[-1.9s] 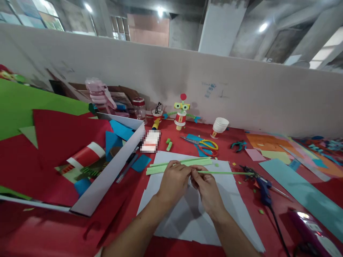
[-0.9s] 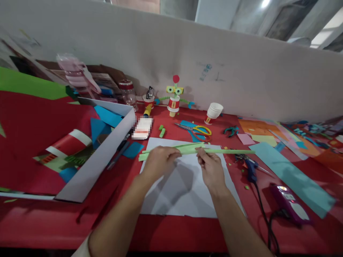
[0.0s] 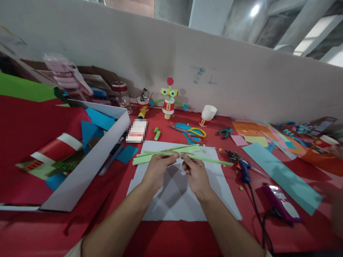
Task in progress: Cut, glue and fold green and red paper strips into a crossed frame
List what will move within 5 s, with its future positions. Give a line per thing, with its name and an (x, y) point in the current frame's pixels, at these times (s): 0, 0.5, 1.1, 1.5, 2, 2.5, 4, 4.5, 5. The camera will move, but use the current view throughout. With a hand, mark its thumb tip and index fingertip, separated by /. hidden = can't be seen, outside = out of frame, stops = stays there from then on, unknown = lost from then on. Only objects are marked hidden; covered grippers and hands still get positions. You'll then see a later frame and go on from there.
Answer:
light green paper strip: (188, 156) (177, 141) (200, 152) (192, 153) (169, 146) (177, 158) (187, 157) (182, 161) (197, 176)
blue hot glue gun: (242, 166) (242, 166) (242, 166) (242, 166) (242, 166) (242, 166) (242, 166) (244, 166) (264, 168)
left hand: (179, 153)/(177, 154) (165, 143)/(162, 144) (159, 141)/(158, 144) (176, 159)/(182, 157) (161, 150)/(165, 146) (160, 152)/(162, 151) (182, 165)/(183, 168) (174, 163)/(177, 167) (184, 172)/(190, 173)
right hand: (185, 154)/(184, 155) (197, 151)/(200, 147) (194, 150)/(195, 157) (185, 154)/(185, 160) (222, 145)/(223, 151) (187, 160)/(185, 161) (194, 150)/(191, 150) (240, 170)/(246, 169) (249, 176)/(253, 174)

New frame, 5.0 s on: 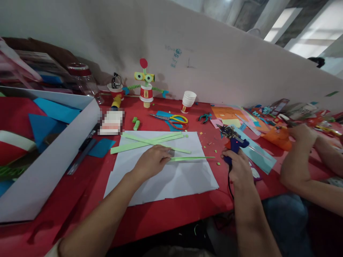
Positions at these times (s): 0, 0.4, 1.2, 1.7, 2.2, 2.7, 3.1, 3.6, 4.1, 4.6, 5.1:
light green paper strip: (180, 159) (174, 151) (173, 153) (173, 153) (174, 153) (166, 154) (165, 155) (165, 155) (167, 154) (172, 127) (188, 127)
blue hot glue gun: (235, 142) (227, 153) (193, 158) (201, 154) (207, 151) (196, 159) (175, 162) (173, 164) (191, 155) (215, 139) (221, 143)
left hand: (167, 157)/(173, 157) (164, 153)/(170, 154) (163, 155)/(168, 155) (163, 154)/(168, 154) (163, 158)/(167, 154) (150, 165)/(152, 161) (147, 168)/(150, 161) (147, 168)/(149, 161) (146, 167)/(150, 162) (151, 142)/(152, 144) (157, 145)/(157, 148)
right hand: (224, 151)/(228, 150) (214, 158)/(218, 156) (190, 164)/(189, 164) (198, 159)/(199, 157) (204, 156)/(205, 156) (193, 164)/(193, 161) (174, 170)/(175, 168) (173, 171)/(174, 168) (191, 159)/(190, 162) (208, 139)/(210, 138) (159, 141)/(160, 143)

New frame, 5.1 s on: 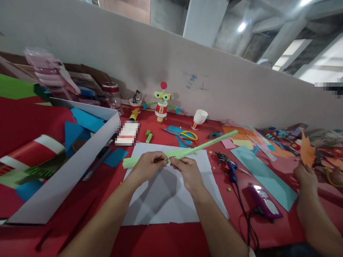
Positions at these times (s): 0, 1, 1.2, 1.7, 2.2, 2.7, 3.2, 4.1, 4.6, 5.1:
light green paper strip: (199, 148) (191, 150) (191, 152) (176, 155) (210, 158) (177, 148) (203, 157) (194, 161) (169, 145) (196, 161)
left hand: (168, 162)/(167, 165) (165, 163)/(162, 166) (161, 162)/(158, 164) (147, 156)/(147, 159) (166, 162)/(168, 164) (147, 149)/(149, 151) (164, 157)/(167, 160) (171, 155)/(166, 154) (154, 146)/(151, 146) (164, 152)/(159, 152)
right hand: (170, 159)/(170, 161) (186, 153)/(187, 153) (195, 150)/(195, 150) (219, 145)/(221, 148) (174, 158)/(173, 158) (213, 145)/(215, 150) (177, 155)/(174, 155) (181, 155)/(180, 155) (213, 147)/(213, 153) (180, 156)/(179, 156)

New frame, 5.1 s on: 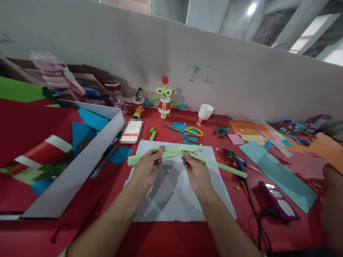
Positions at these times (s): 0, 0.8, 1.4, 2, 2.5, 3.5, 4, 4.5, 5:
light green paper strip: (201, 158) (173, 141) (214, 148) (207, 142) (200, 145) (169, 156) (168, 155) stops
light green paper strip: hidden hidden (170, 153) (165, 154) (193, 146) (169, 153) stops
large red paper sheet: (15, 189) (15, 189) (15, 189) (15, 189) (15, 189) (15, 189) (15, 189) (15, 189) outside
left hand: (167, 150)/(162, 150) (135, 134)/(135, 136) (170, 152)/(165, 154) (159, 160)/(159, 161) (173, 161)/(176, 163) (160, 158)/(166, 150) (159, 157)/(165, 147) outside outside
right hand: (184, 153)/(183, 153) (215, 144)/(217, 147) (193, 148)/(191, 150) (192, 148)/(191, 154) (173, 158)/(173, 161) (186, 155)/(186, 148) (172, 166)/(171, 153) stops

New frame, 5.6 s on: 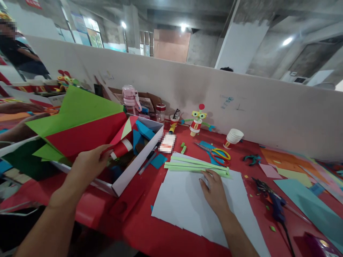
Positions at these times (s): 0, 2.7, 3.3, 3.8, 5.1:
large red paper sheet: (86, 138) (200, 206) (194, 230) (194, 228) (197, 212)
left hand: (109, 150)/(109, 146) (158, 210)/(165, 202) outside/(183, 241) (154, 232)/(166, 226) (164, 200)/(165, 193)
right hand: (203, 179)/(200, 171) (237, 225)/(236, 211) outside/(232, 230) outside (241, 231)/(233, 215)

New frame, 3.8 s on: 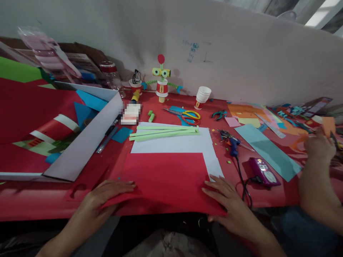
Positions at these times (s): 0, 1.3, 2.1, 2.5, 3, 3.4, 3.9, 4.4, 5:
large red paper sheet: (165, 182) (167, 169) (169, 168) (168, 169) (168, 169) (167, 169) (169, 168) (170, 168) (175, 167)
left hand: (121, 199)/(135, 190) (131, 169)/(133, 163) (131, 167)/(134, 161) (131, 167)/(133, 159) (129, 168)/(132, 159) (134, 173)/(139, 158) (153, 177)/(142, 158) (148, 178)/(141, 160) (153, 169)/(157, 153)
right hand: (215, 209)/(202, 191) (206, 172)/(200, 163) (205, 171)/(200, 162) (204, 171)/(201, 162) (203, 172)/(201, 163) (205, 180)/(180, 170) (173, 206)/(165, 181) (201, 193)/(191, 177) (181, 193)/(175, 176)

